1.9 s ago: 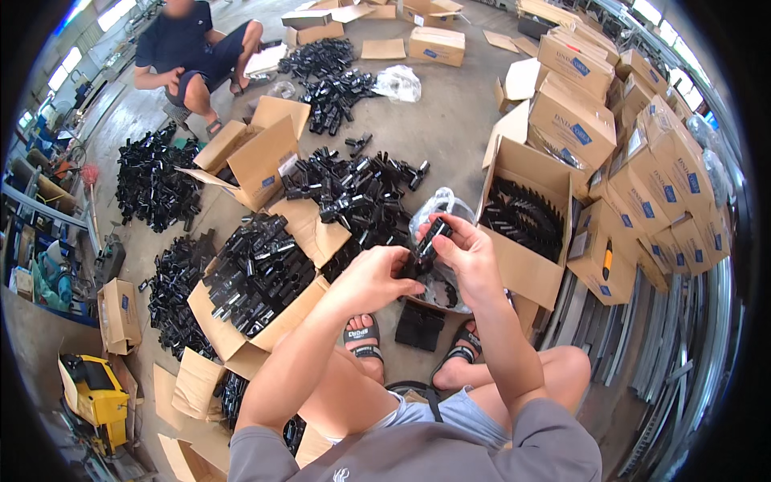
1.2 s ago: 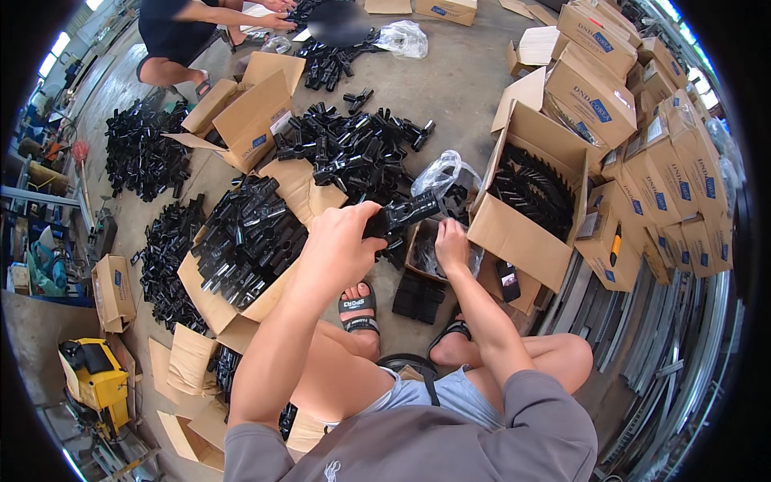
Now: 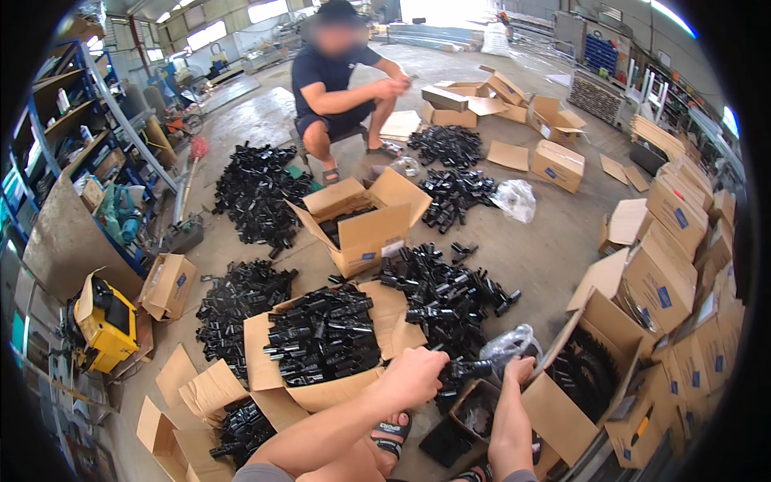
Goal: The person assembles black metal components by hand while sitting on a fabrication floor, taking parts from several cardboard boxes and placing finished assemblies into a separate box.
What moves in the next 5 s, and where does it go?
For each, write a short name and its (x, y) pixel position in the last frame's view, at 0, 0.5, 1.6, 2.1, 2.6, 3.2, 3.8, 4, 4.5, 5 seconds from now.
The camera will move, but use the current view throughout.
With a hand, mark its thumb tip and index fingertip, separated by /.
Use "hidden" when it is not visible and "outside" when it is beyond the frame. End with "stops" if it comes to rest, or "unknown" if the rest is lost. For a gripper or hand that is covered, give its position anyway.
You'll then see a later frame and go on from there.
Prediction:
black metal pipe joint: (455, 371) (459, 375) (474, 365) (488, 367) (496, 379) (481, 360) (491, 362) (493, 367) (498, 375) (500, 381)
left hand: (437, 385)/(444, 363) (438, 386)/(444, 368) (460, 390)/(477, 350) (464, 396)/(485, 354) (465, 407)/(492, 364) (470, 384)/(474, 334) (479, 385)/(482, 337) (481, 391)/(485, 338) (487, 405)/(495, 348) (483, 412)/(497, 356)
right hand: (521, 358)/(525, 359) (497, 373)/(501, 366) (488, 415)/(492, 415) (488, 377)/(500, 352) (499, 386)/(512, 361) (495, 395)/(493, 398) (479, 421)/(479, 418) (482, 420)/(484, 418) (525, 384)/(534, 375) (519, 383)/(529, 373)

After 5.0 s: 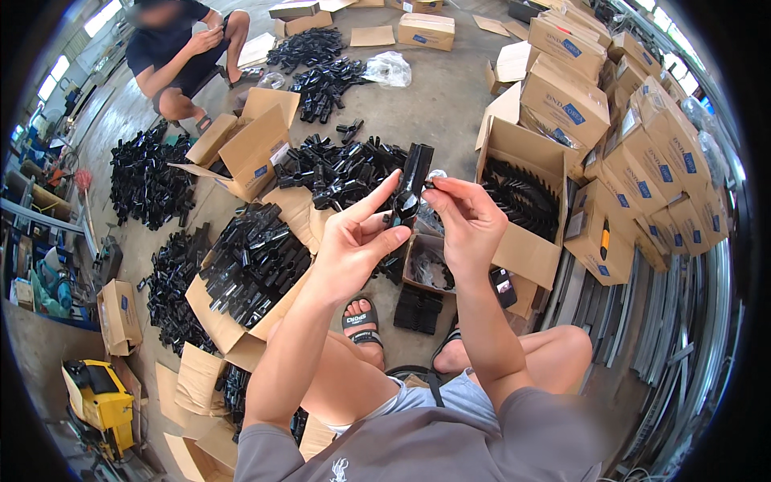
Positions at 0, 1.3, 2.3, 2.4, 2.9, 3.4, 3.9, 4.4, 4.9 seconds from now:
black metal pipe joint: (408, 196) (425, 200) (427, 203) (427, 202) (196, 347) (268, 437) (278, 437) (293, 440) hidden
left hand: (406, 234)/(394, 175) (420, 241)/(413, 180) (423, 239)/(416, 179) (419, 241)/(412, 180) (216, 372)/(198, 350) (268, 451)/(258, 439) (278, 451)/(269, 439) (293, 451)/(287, 446) (248, 427)/(244, 421)
right hand: (430, 192)/(436, 178) (448, 192)/(446, 190) (453, 186)/(447, 192) (453, 181)/(444, 200) (454, 181)/(442, 201) (413, 220)/(418, 234) (420, 241)/(423, 249) (413, 257)/(417, 261) (425, 269)/(429, 273)

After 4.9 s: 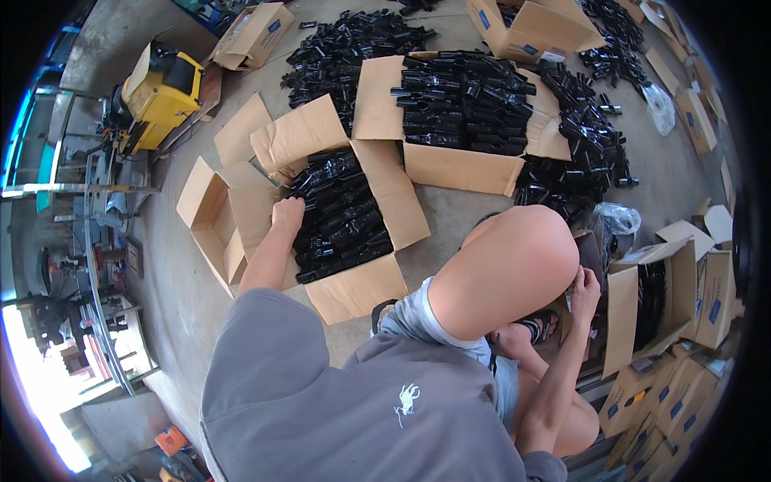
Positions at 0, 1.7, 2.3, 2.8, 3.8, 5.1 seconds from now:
left hand: (294, 215)/(296, 207) (349, 180)/(323, 166) (311, 199)/(324, 196) (321, 210)/(318, 211) (296, 203)/(302, 203) (667, 316)/(689, 289)
right hand: (581, 266)/(576, 271) (563, 272)/(560, 274) (504, 282)/(506, 281) (500, 279)/(502, 278) (561, 275)/(554, 283) (534, 274)/(535, 277)

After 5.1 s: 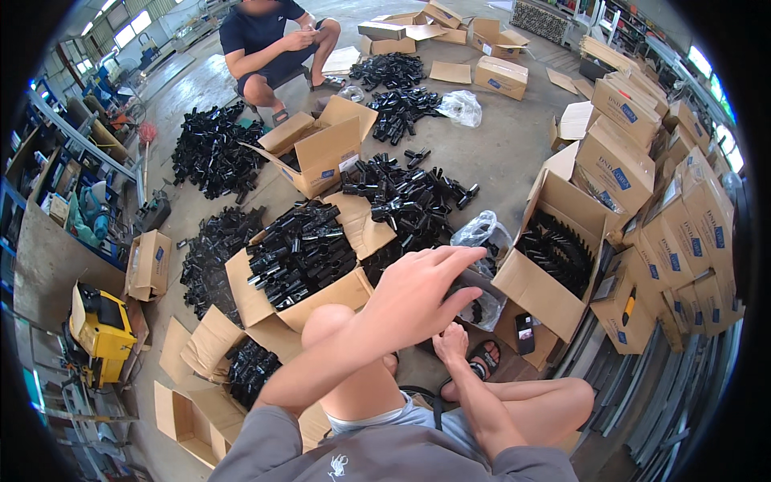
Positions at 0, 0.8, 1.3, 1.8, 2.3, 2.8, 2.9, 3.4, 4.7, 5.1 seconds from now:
black metal pipe joint: hidden (488, 244) (498, 256) (522, 253) (510, 246) (507, 258) (506, 255) (446, 217) (452, 223) (458, 251)
left hand: (474, 290)/(476, 252) (474, 257)/(476, 252) (485, 267)/(492, 252) (508, 287)/(508, 261) (502, 284)/(502, 258) (499, 296)/(501, 277) (498, 291)/(501, 273) (443, 245)/(443, 223) (426, 247)/(426, 241) (436, 269)/(434, 258)
right hand: (435, 332)/(439, 332) (492, 250)/(486, 245) (509, 259)/(499, 248) (535, 259)/(530, 252) (518, 243)/(520, 226) (514, 253)/(515, 236) (512, 251)/(513, 235) (477, 267)/(473, 273) (493, 235)/(493, 230) (484, 226)/(483, 218)

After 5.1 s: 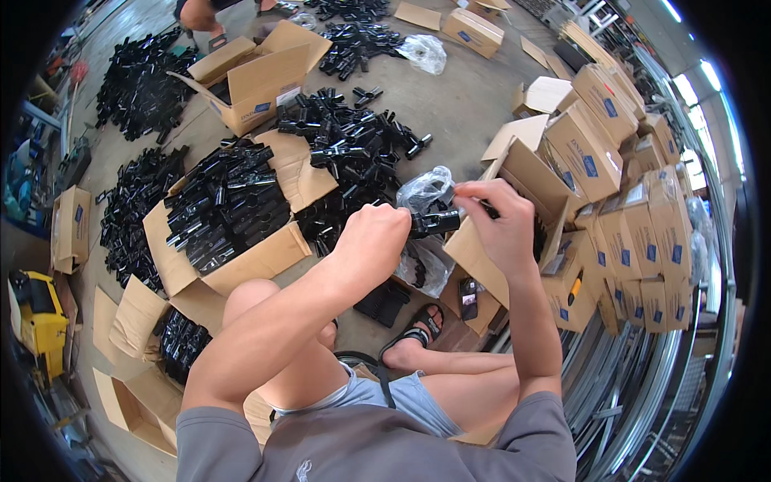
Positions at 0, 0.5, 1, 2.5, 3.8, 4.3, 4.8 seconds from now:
black metal pipe joint: (422, 223) (424, 247) (427, 241) (431, 159) (448, 171) (452, 170) (449, 184)
small metal nut: hidden hidden hidden hidden hidden (442, 201) (475, 172)
left hand: (392, 241)/(392, 229) (396, 258)/(396, 251) (394, 256)/(396, 248) (437, 195)/(419, 129) (449, 208)/(434, 141) (444, 210)/(430, 144) (443, 227)/(436, 154)
right hand: (460, 200)/(461, 191) (437, 247)/(438, 242) (441, 241)/(440, 231) (424, 272)/(424, 268) (422, 277)/(421, 275) (443, 210)/(444, 202) (470, 180)/(479, 167)

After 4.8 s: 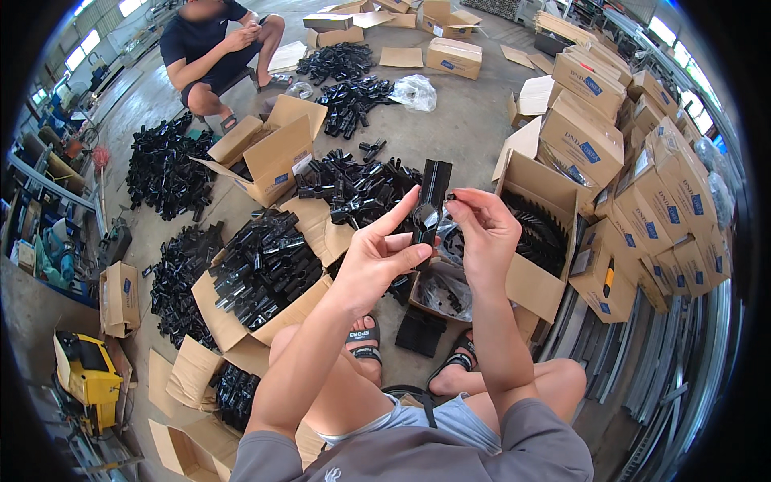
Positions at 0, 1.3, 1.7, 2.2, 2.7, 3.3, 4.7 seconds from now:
black metal pipe joint: (428, 213) (434, 219) (445, 223) (429, 231) (409, 242) (400, 230) (395, 257)
left hand: (428, 250)/(414, 191) (433, 258)/(423, 196) (440, 264)/(434, 201) (420, 269)/(420, 211) (392, 280)/(395, 210) (378, 270)/(364, 198) (388, 276)/(380, 202)
right hand: (448, 205)/(453, 191) (452, 203)/(457, 207) (464, 205)/(462, 218) (484, 212)/(462, 241) (455, 246)/(458, 243) (450, 251)/(453, 250) (397, 251)/(394, 241)

